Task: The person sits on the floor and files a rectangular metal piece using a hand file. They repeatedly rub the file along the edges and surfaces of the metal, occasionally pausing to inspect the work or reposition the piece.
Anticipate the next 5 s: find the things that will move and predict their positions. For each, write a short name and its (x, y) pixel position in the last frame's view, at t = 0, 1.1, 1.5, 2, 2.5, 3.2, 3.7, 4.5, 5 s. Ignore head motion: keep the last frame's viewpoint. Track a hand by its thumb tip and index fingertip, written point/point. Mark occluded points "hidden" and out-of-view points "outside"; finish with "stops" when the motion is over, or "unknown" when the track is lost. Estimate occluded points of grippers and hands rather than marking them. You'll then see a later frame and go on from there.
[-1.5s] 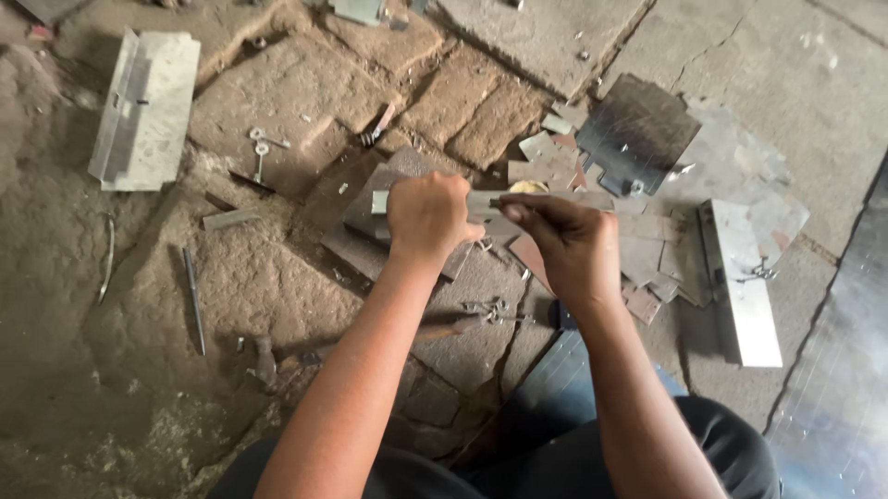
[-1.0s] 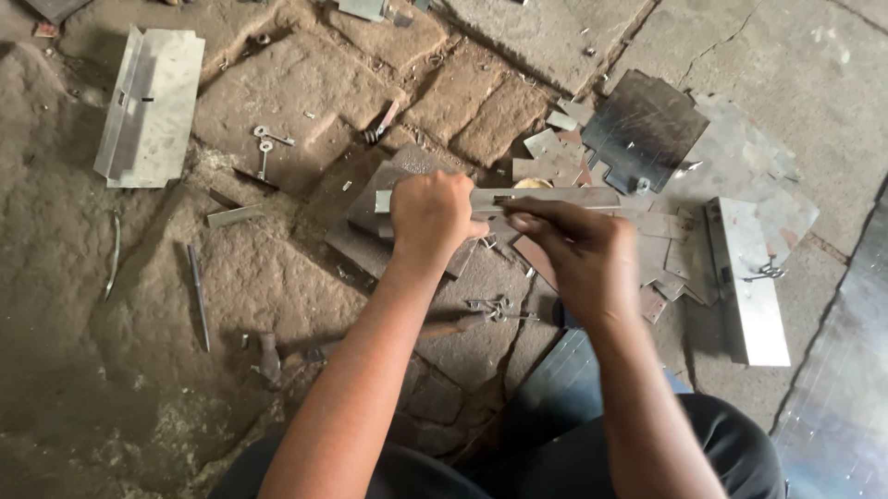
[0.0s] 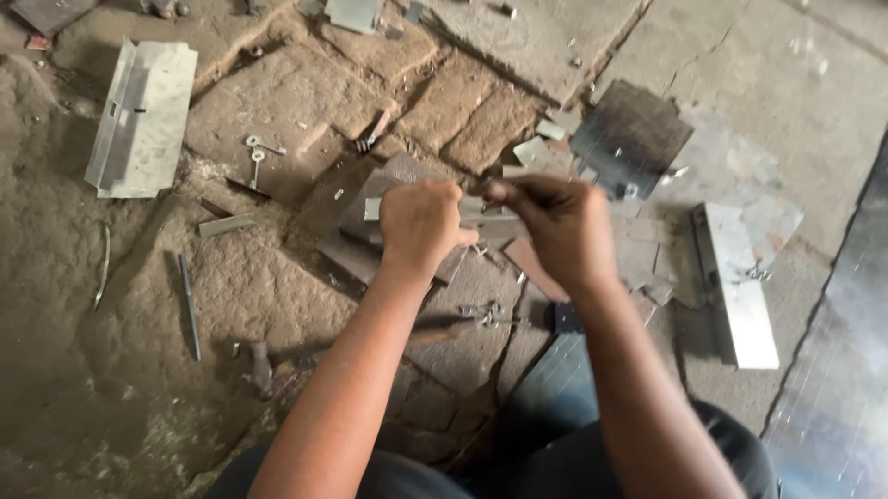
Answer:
hand file: (497, 193) (495, 203) (516, 207) (502, 201) (489, 209) (523, 218) (516, 207) (508, 206) (503, 214)
right hand: (493, 208)/(494, 203) (509, 213)/(508, 202) (500, 202)/(498, 192) (497, 193)/(496, 186) (497, 208)/(498, 198) (519, 217)/(515, 208) (509, 210)/(506, 202) (502, 202)/(504, 199) (511, 216)/(510, 206)

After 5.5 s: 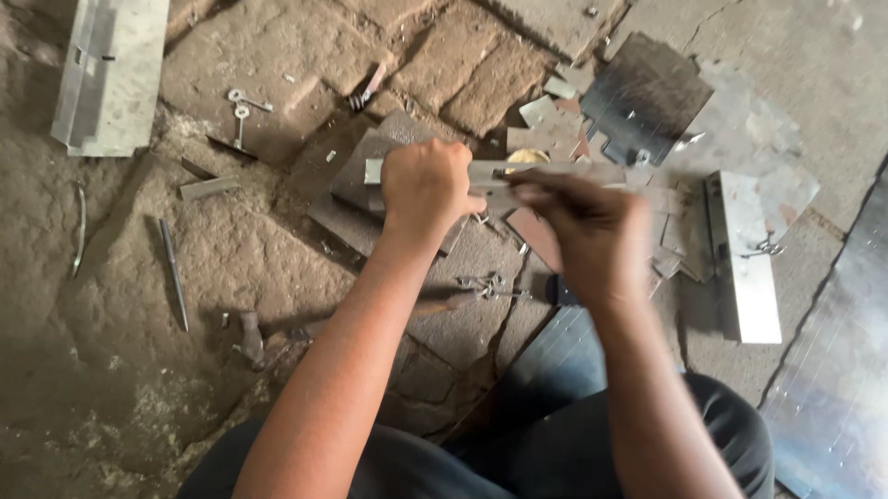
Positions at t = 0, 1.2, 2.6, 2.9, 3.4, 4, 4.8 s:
folded sheet-metal piece with rectangular slot: (494, 184) (493, 182) (497, 182) (496, 184) (500, 183) (496, 184) (470, 223)
hand file: (524, 180) (512, 169) (506, 174) (506, 177) (546, 184) (512, 179) (524, 414)
left hand: (479, 207)/(447, 184) (484, 201)/(452, 175) (483, 203)/(455, 176) (487, 203)/(461, 173) (485, 210)/(452, 183) (485, 203)/(456, 177) (437, 242)/(434, 219)
right hand: (531, 187)/(529, 173) (523, 168)/(521, 159) (532, 169)/(531, 162) (531, 169)/(527, 166) (550, 172)/(549, 162) (518, 163)/(515, 155) (477, 379)/(493, 368)

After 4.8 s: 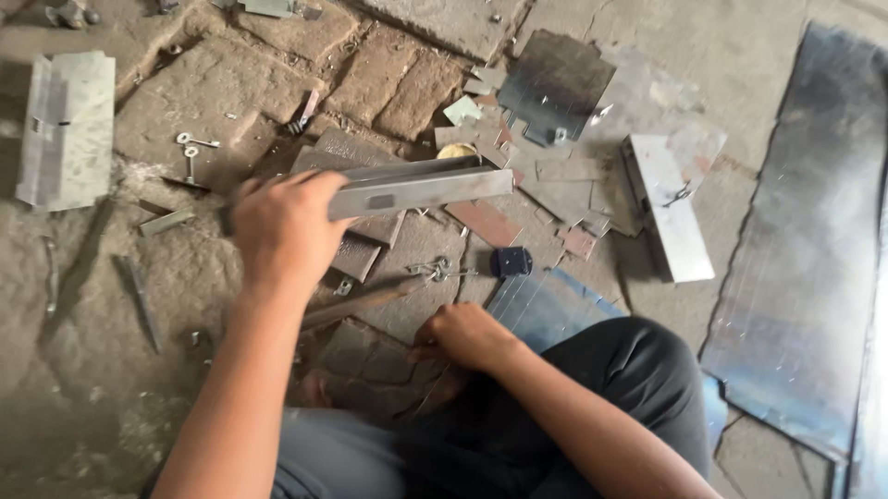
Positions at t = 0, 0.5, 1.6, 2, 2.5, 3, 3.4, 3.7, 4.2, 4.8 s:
folded sheet-metal piece with rectangular slot: (375, 193) (383, 244) (424, 295) (419, 321) (422, 310) (427, 326) (425, 325) (429, 317) (431, 324) (430, 308)
small black lock body: (513, 262) (511, 261) (428, 285) (425, 304) (431, 300) (427, 308) (434, 308) (438, 304) (434, 305) (447, 295)
left hand: (350, 213)/(341, 193) (344, 281)/(330, 249) (401, 294)/(410, 276) (395, 325)/(400, 309) (398, 306)/(406, 307) (404, 326)/(406, 320) (404, 312)/(415, 311) (406, 306)/(420, 308) (410, 308)/(425, 306) (420, 310)/(430, 304)
right hand: (427, 343)/(443, 333) (498, 281)/(499, 240) (438, 285)/(422, 271) (435, 306)/(420, 296) (445, 306)/(428, 293) (449, 324)/(427, 304) (466, 364)/(432, 299) (470, 364)/(437, 296) (472, 358)/(452, 321) (479, 359)/(454, 299)

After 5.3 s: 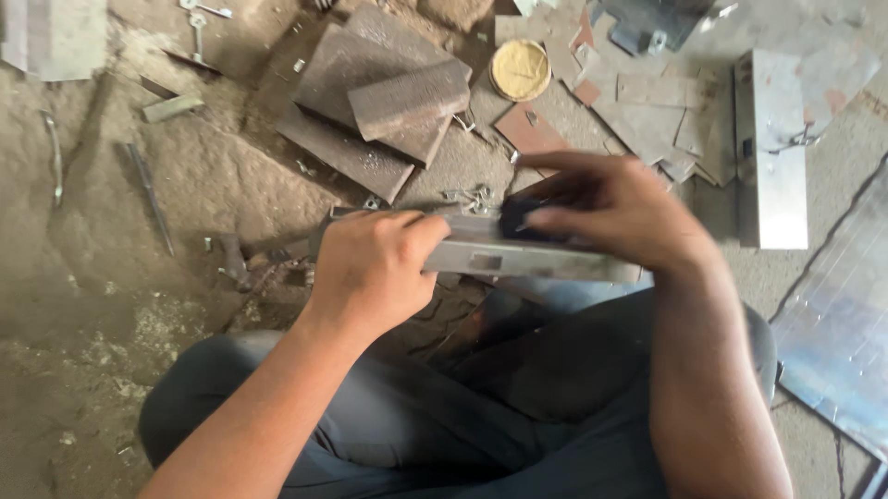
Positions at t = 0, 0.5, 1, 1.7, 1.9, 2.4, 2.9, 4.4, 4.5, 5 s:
folded sheet-metal piece with rectangular slot: (475, 247) (405, 75) (409, 71) (415, 89) (417, 89) (422, 90) (419, 86) (426, 84) (422, 89) (425, 97)
hand file: (488, 286) (488, 286) (437, 268) (433, 253) (416, 52) (259, 2) outside (327, 4) (343, 4) outside
small black lock body: (524, 218) (538, 243) (518, 243) stops
left hand: (427, 259)/(432, 240) (399, 106)/(364, 78) (424, 94)/(378, 44) (433, 108)/(378, 97) (433, 114)/(380, 104) (435, 115)/(384, 107) (434, 113)/(390, 97) (436, 111)/(392, 89) (434, 113)/(390, 86) (437, 124)/(387, 108)
right hand: (540, 215)/(531, 155) (533, 241)/(518, 212) (452, 288)/(451, 272) (470, 241)/(468, 227) (558, 97)/(538, 78) (448, 72)/(435, 49) (396, 46)/(390, 14) (434, 31)/(436, 19) (447, 52)/(456, 41) (422, 42)/(418, 20)

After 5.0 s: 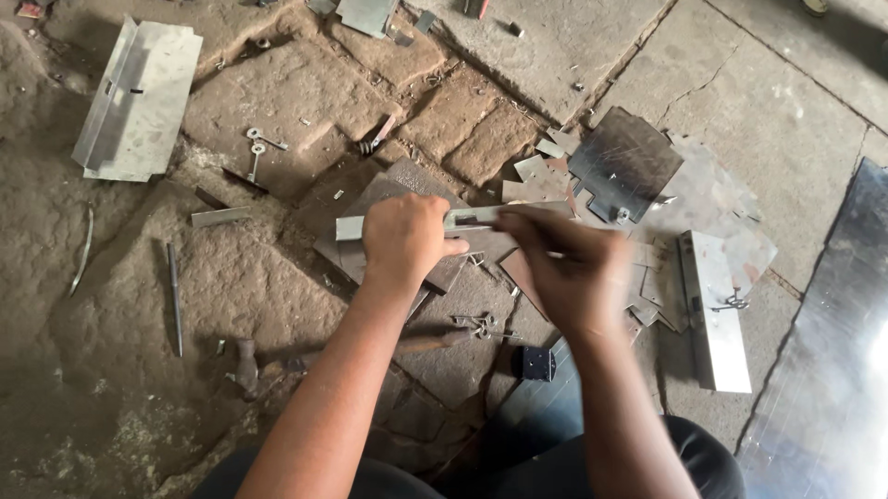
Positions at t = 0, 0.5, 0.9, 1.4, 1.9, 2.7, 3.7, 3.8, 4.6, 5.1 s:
hand file: (506, 225) (520, 227) (489, 212) (475, 211) (486, 219) (495, 227) (473, 214) (505, 223) (479, 217) (493, 220)
left hand: (465, 253)/(424, 236) (461, 254)/(425, 238) (467, 255)/(430, 237) (471, 248)/(433, 227) (467, 252)/(433, 227) (466, 253)/(430, 236) (472, 253)/(440, 228) (467, 252)/(434, 232) (474, 254)/(440, 232) (477, 249)/(444, 233)
right hand: (502, 214)/(500, 199) (507, 212)/(507, 202) (505, 216)/(503, 202) (482, 206)/(480, 191) (482, 214)/(479, 199) (489, 224)/(487, 203) (485, 218)/(485, 200) (493, 218)/(493, 202) (492, 219)/(492, 205) (496, 213)/(495, 202)

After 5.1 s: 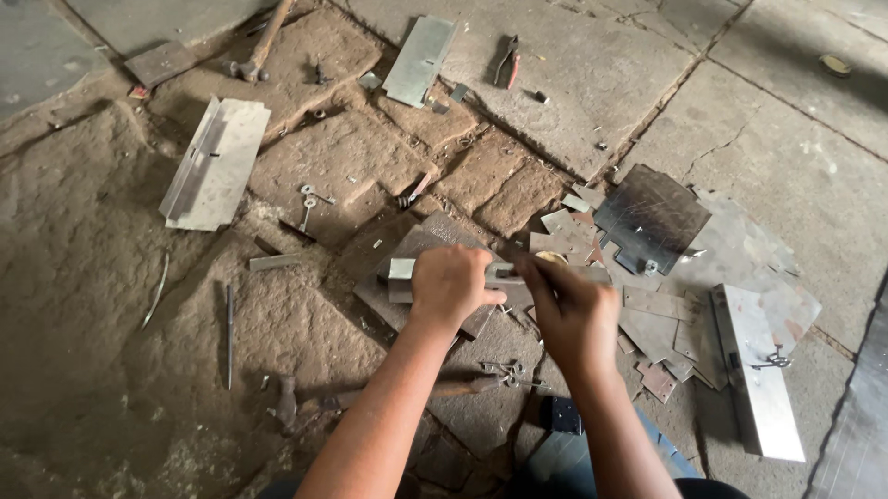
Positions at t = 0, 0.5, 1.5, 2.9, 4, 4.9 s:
hand file: (522, 269) (531, 280) (518, 269) (545, 271) (517, 273) (535, 277)
right hand: (524, 263)/(524, 253) (528, 272)/(533, 262) (522, 256)/(520, 247) (550, 267)/(548, 260) (524, 273)/(522, 261) (528, 270)/(530, 262)

